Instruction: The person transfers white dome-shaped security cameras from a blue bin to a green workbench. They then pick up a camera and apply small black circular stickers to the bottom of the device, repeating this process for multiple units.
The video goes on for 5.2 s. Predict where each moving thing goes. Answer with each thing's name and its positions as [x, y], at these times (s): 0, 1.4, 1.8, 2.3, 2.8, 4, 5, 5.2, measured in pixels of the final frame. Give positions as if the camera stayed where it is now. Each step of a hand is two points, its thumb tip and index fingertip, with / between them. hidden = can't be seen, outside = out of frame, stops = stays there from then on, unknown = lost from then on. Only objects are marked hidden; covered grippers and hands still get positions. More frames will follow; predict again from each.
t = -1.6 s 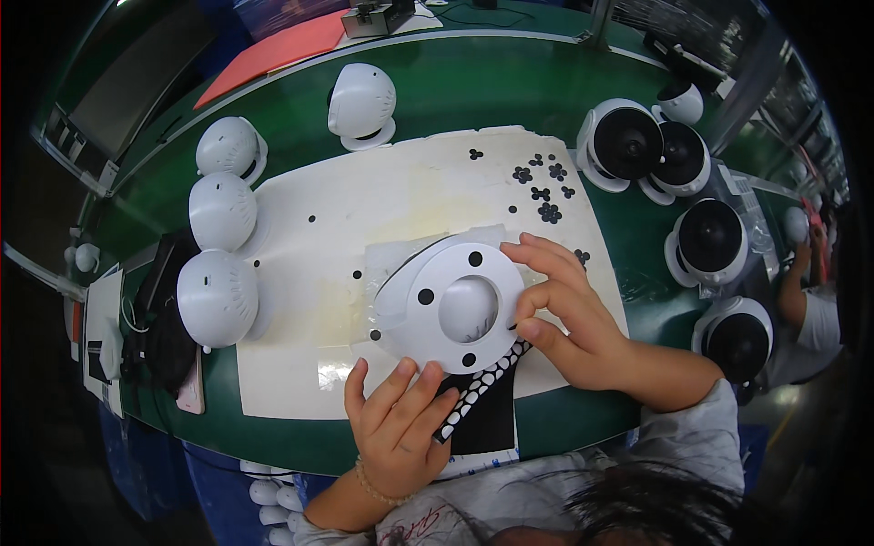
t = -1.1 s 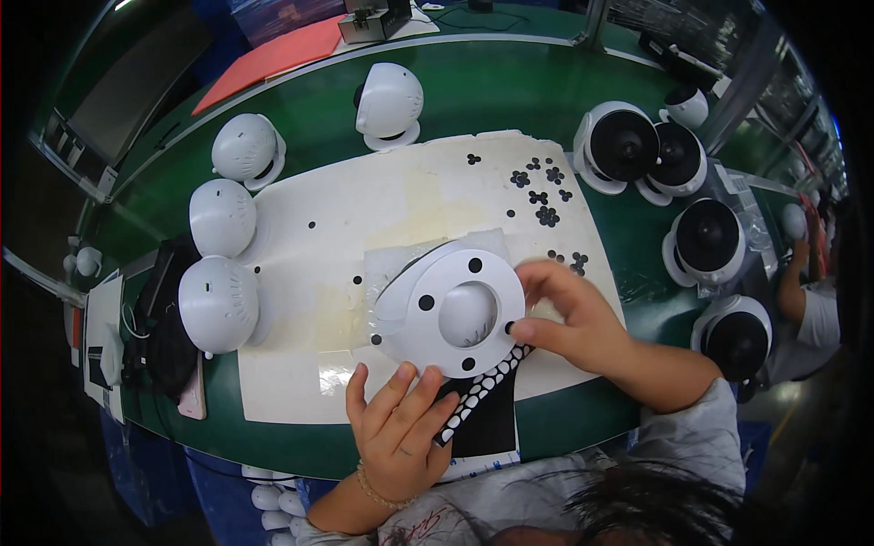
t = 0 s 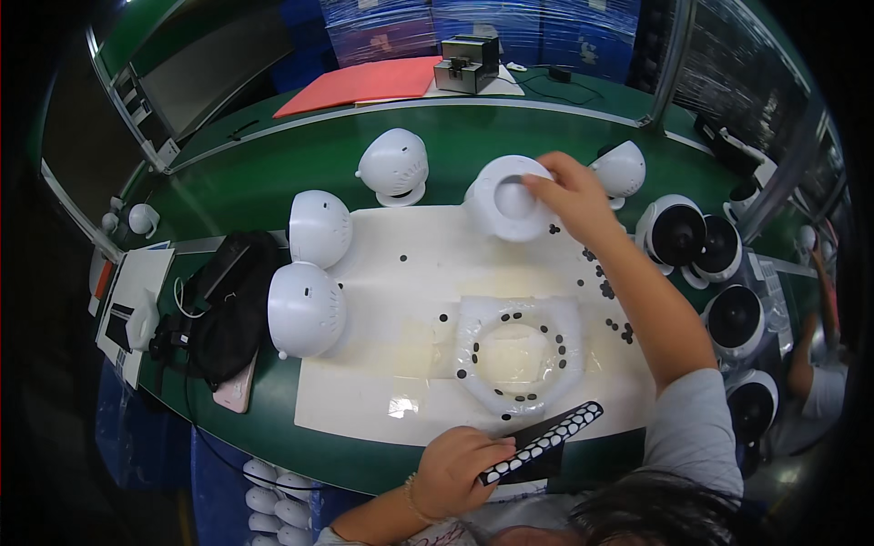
white dome security camera: [508, 199] [543, 344] [543, 344] [543, 355] [538, 355] stops
left hand: [496, 468]/[510, 443] [498, 454]/[490, 443] [497, 453]/[500, 437] [496, 451]/[507, 443] [490, 452]/[507, 441] [501, 451]/[507, 442] [495, 455]/[484, 445] [494, 456]/[487, 447]
right hand: [529, 186]/[532, 177] [571, 459]/[561, 462] [580, 426]/[576, 402] [578, 325]/[592, 253] [570, 342]/[576, 285] [557, 405]/[554, 401] [586, 419]/[587, 398] [598, 402]/[599, 389]

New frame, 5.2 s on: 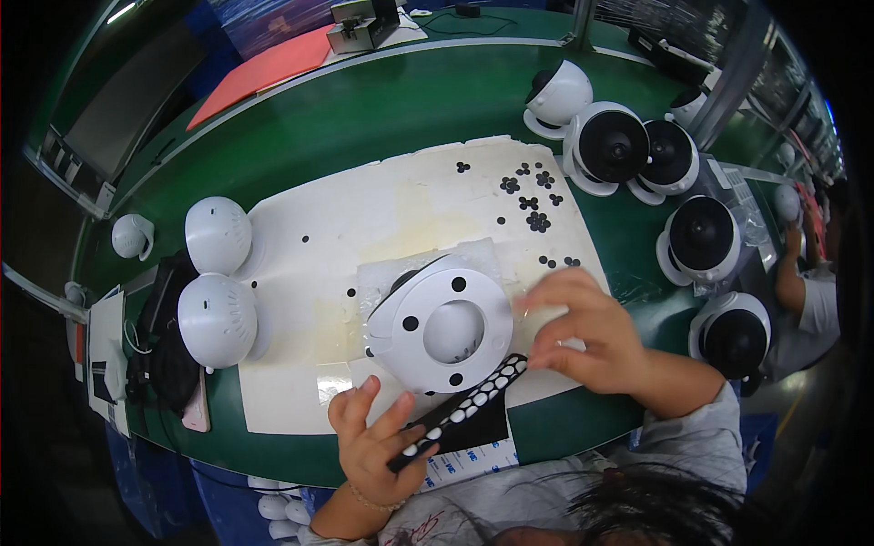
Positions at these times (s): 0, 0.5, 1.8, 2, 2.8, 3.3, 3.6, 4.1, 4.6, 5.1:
white dome security camera: [441, 325] [439, 322] [501, 81] [663, 96] stops
white dome security camera: [606, 146] [606, 146] [606, 146] [598, 145] [438, 319] stops
sheet of black round stickers: [462, 415] [470, 409] [467, 410] [469, 413] [471, 424] [443, 415] [442, 421] stops
left hand: [430, 437]/[417, 429] [444, 430]/[429, 423] [428, 433]/[411, 414] [450, 438]/[435, 424] [432, 449]/[423, 429] [409, 427]/[389, 419] [415, 427]/[396, 425] [403, 427]/[382, 424] [412, 425]/[389, 421] [424, 426]/[398, 420]
right hand: [533, 366]/[530, 351] [512, 350]/[505, 341] [458, 166]/[470, 146] [540, 220]/[563, 182] [450, 289]/[409, 245] [505, 406]/[488, 358] [517, 391]/[495, 354] [510, 401]/[498, 390] [507, 402]/[486, 401] [490, 431]/[468, 449]

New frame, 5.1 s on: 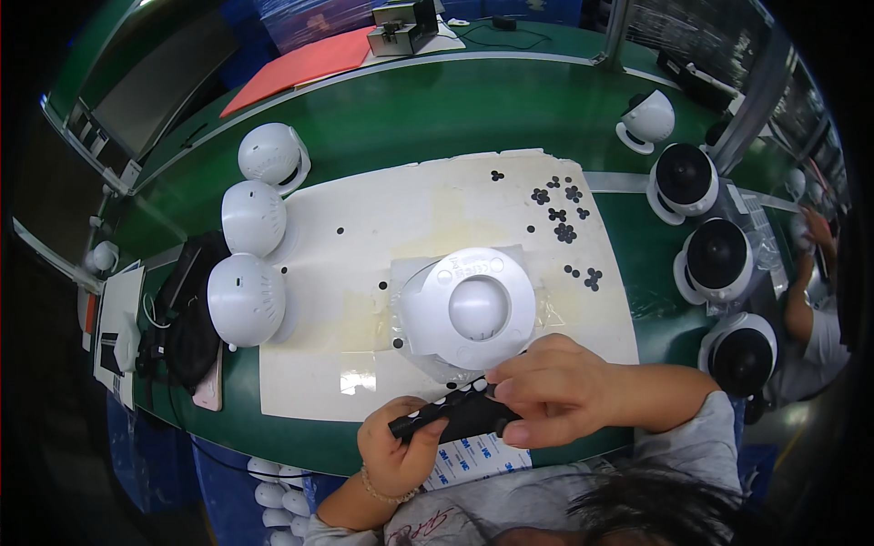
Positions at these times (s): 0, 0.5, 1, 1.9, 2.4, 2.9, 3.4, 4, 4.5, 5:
white dome security camera: [470, 308] [466, 308] [470, 309] [468, 305] [448, 314] [448, 314] [454, 313] [469, 311] [472, 307] [479, 306]
sheet of black round stickers: [457, 412] [491, 387] [491, 403] [487, 404] [484, 409] [483, 410] [482, 410] [491, 399] stops
left hand: [442, 419]/[417, 411] [458, 406]/[450, 395] [453, 426]/[454, 413] [452, 425]/[450, 411] [447, 427]/[457, 406] [445, 425]/[457, 401] [448, 424]/[459, 401] [455, 418]/[455, 405] [452, 422]/[452, 405] [451, 426]/[452, 409]
right hand: [509, 424]/[490, 436] [534, 297]/[538, 221] [524, 284]/[525, 186] [524, 293]/[514, 254] [477, 304]/[449, 230] [502, 365]/[492, 348] [497, 374]/[493, 364] [528, 388]/[524, 383] [539, 347]/[536, 338] [535, 348]/[529, 298]

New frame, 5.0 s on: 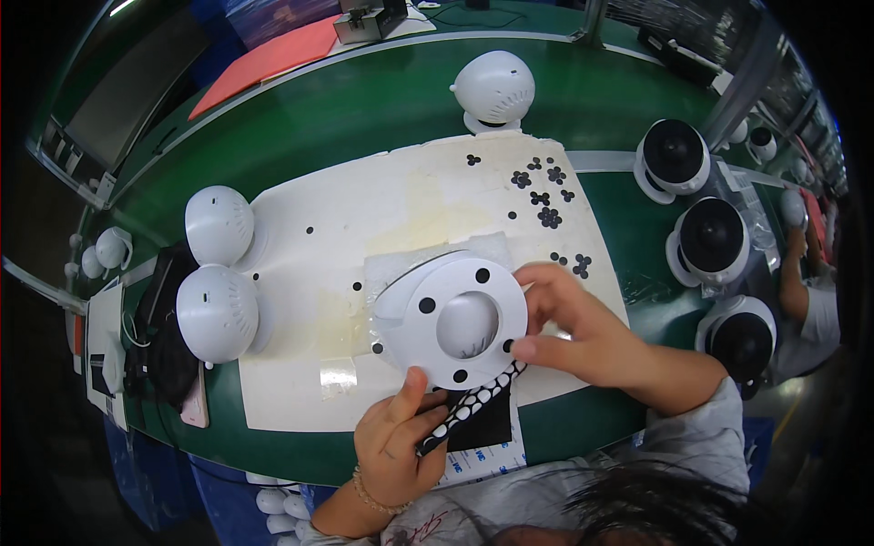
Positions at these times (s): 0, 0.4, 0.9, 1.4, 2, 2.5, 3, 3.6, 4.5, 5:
white dome security camera: [451, 319] [384, 155] [424, 71] stops
white dome security camera: [494, 90] [494, 90] [549, 88] [459, 307] [444, 318] [444, 318] [444, 318] [448, 322] [445, 319] [441, 328]
sheet of black round stickers: [474, 408] [480, 402] [483, 405] [479, 405] [446, 429] [446, 421] [442, 443] [486, 400] [479, 407] [478, 409]
right hand: [520, 352]/[510, 296] [446, 152]/[437, 142] [505, 124]/[525, 104] [498, 230]/[482, 212] [477, 440]/[452, 442] [483, 439]/[455, 441] [470, 476]/[441, 481] [495, 276]/[490, 175] [499, 305]/[456, 282] [447, 327]/[411, 245]

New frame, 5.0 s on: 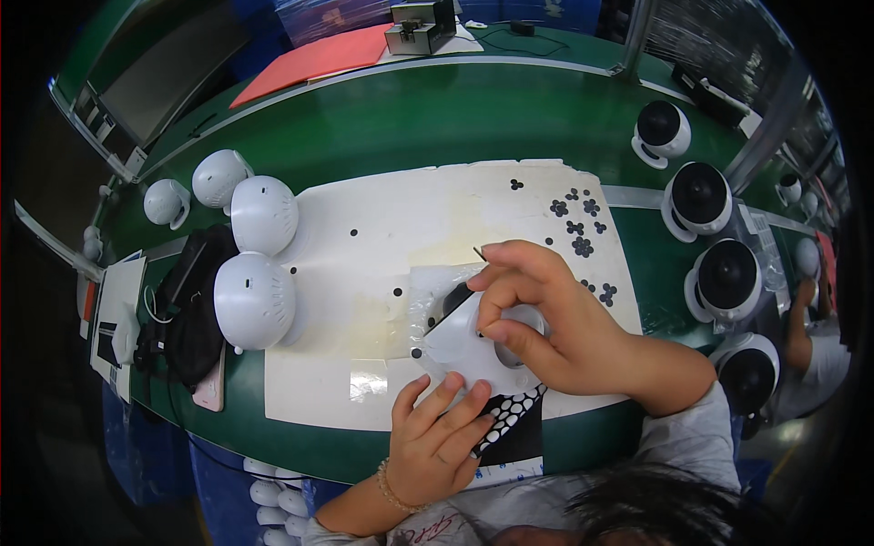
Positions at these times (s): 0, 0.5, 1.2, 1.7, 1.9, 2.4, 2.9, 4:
right hand: [499, 334]/[483, 256] [519, 369]/[502, 329] [506, 331]/[492, 287] [504, 331]/[482, 273] [500, 338]/[485, 284] [533, 382]/[530, 374] [537, 391]/[535, 373] [555, 355]/[556, 342]

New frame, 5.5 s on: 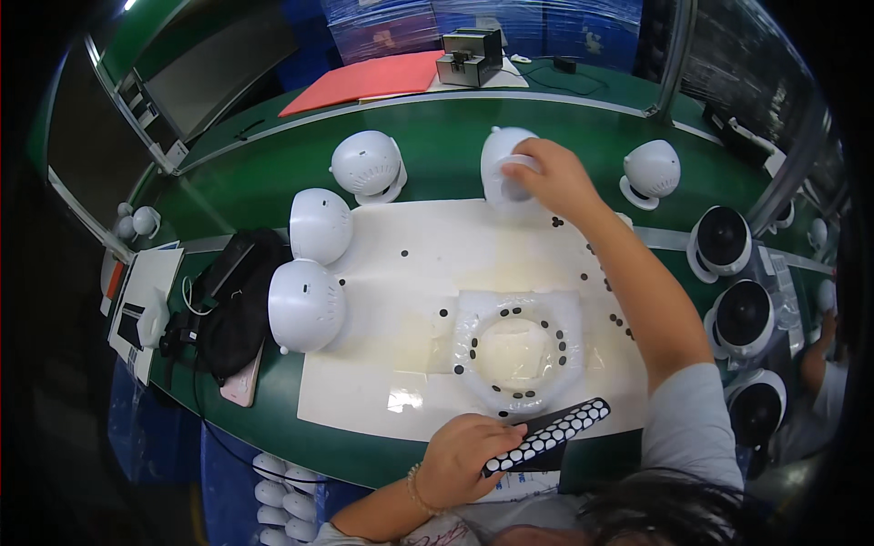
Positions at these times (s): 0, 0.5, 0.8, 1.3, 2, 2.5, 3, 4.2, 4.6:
white dome security camera: [509, 168] [535, 351] [535, 351] [535, 351] [535, 351] [535, 351] [536, 352] [528, 359] [531, 350]
sheet of black round stickers: [545, 438] [520, 431] [515, 438] [520, 434] [526, 431] [539, 430] [542, 431] [534, 437] [534, 437]
left hand: [502, 463]/[517, 435] [495, 446]/[480, 431] [491, 443]/[467, 432] [499, 444]/[474, 441] [504, 448]/[483, 442] [501, 457]/[506, 441] [500, 452]/[510, 442] [502, 447]/[510, 437] [504, 445]/[511, 436]
right hand: [511, 168]/[516, 151] [586, 374]/[605, 321] [563, 431]/[564, 401] [581, 437]/[575, 429] [566, 458]/[552, 461] [579, 446]/[581, 443] [575, 323]/[587, 251] [538, 362]/[543, 294] [569, 390]/[562, 366]

